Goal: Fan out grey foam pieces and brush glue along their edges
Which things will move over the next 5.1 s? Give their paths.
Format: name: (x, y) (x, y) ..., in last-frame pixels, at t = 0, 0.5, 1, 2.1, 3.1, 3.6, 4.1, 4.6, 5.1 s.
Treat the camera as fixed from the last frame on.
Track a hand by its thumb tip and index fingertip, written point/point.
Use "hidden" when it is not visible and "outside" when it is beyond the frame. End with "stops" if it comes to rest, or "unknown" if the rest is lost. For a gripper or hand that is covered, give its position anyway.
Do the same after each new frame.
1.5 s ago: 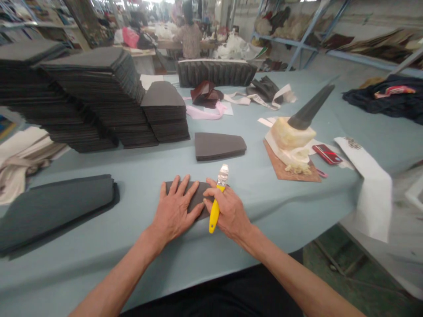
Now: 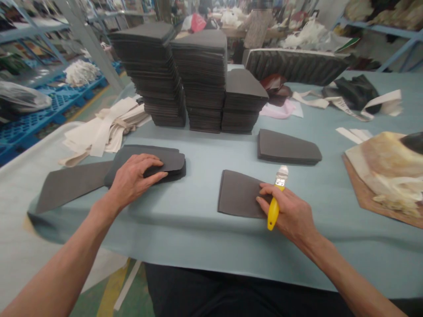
yellow-handled glue brush: (277, 198) (277, 197) (279, 196) (256, 194) (271, 200) (283, 198) (331, 191) (327, 204) (321, 203)
dark grey tapered fabric piece: (147, 161) (148, 162) (151, 160) (227, 190) (222, 195) (228, 195) (259, 175) (263, 196) (260, 195)
left hand: (165, 173)/(162, 167) (162, 170)/(160, 166) (154, 162)/(153, 159) (216, 199)/(213, 200) (194, 194)/(184, 193) (204, 193)/(184, 188) (220, 162)/(216, 163) (232, 188)/(225, 188) (229, 191)/(223, 193)
right hand: (260, 196)/(262, 195) (260, 196)/(262, 194) (262, 196)/(263, 193) (237, 188)/(244, 187) (255, 200)/(257, 202) (266, 198)/(268, 202) (301, 184)/(313, 187) (299, 198)/(310, 200) (294, 199)/(306, 201)

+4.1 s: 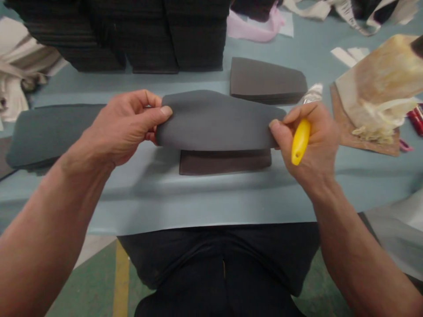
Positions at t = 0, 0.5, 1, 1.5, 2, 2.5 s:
yellow-handled glue brush: (305, 128) (298, 146) (293, 147) stops
dark grey tapered fabric piece: (218, 122) (227, 150) stops
left hand: (168, 114)/(161, 115) (191, 146)/(183, 148) (190, 151)/(183, 155) (191, 151)/(182, 158) stops
right hand: (271, 126)/(285, 127) (269, 145)/(281, 146) (265, 148)/(277, 148) (268, 149)/(278, 149) stops

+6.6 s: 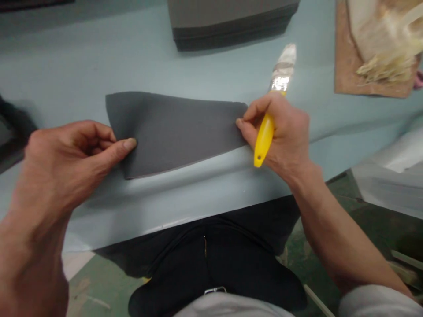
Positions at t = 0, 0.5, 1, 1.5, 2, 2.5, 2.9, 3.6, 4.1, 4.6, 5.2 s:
yellow-handled glue brush: (273, 107) (272, 108) (275, 106) (269, 114) (265, 116) (269, 116) (267, 115) stops

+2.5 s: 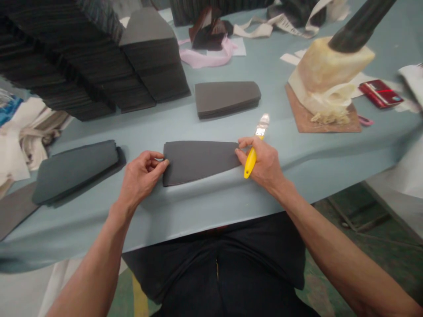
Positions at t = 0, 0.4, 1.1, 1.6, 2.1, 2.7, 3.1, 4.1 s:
left hand: (167, 163)/(163, 161) (167, 173)/(168, 168) (169, 187)/(170, 177) (170, 186)/(169, 178) (170, 186)/(169, 178) (165, 180)/(170, 177) (163, 179)/(171, 176) (164, 179)/(173, 174)

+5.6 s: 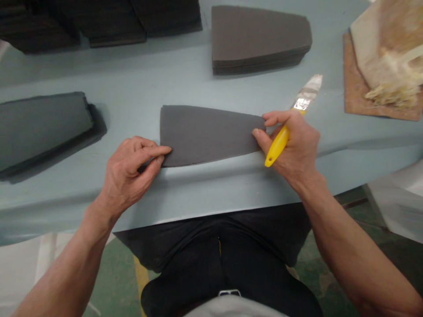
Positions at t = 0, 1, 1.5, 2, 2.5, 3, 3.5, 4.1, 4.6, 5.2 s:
yellow-handled glue brush: (292, 122) (291, 123) (283, 128) (282, 129) (293, 128) (313, 125) (306, 128) (302, 128) (300, 129) (297, 129)
dark grey tapered fabric piece: (210, 135) (210, 134) (211, 134) (227, 119) stops
left hand: (161, 156)/(172, 154) (161, 157)/(170, 152) (155, 157)/(163, 150) (153, 126)/(155, 114) (248, 51)/(243, 32) (250, 55)/(244, 37) (261, 45)/(243, 39) (267, 38)/(242, 39) (256, 36)/(242, 46) (241, 45)/(243, 48)
right hand: (255, 134)/(265, 127) (254, 134)/(265, 126) (254, 131)/(261, 127) (257, 127)/(264, 124) (267, 122)/(275, 120) (284, 118)/(291, 119) (276, 121)/(284, 121) (273, 122)/(282, 120) stops

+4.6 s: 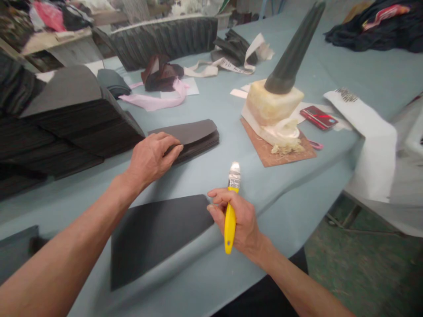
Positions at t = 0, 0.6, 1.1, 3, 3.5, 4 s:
yellow-handled glue brush: (232, 207) (230, 208) (234, 207) (332, 65) (350, 98) (313, 109)
left hand: (181, 148)/(179, 148) (174, 154)/(180, 148) stops
right hand: (210, 206)/(214, 206) (209, 206)/(213, 206) (217, 204)/(214, 202) (314, 39)/(310, 81) (337, 88)/(332, 115) (302, 107)/(309, 121)

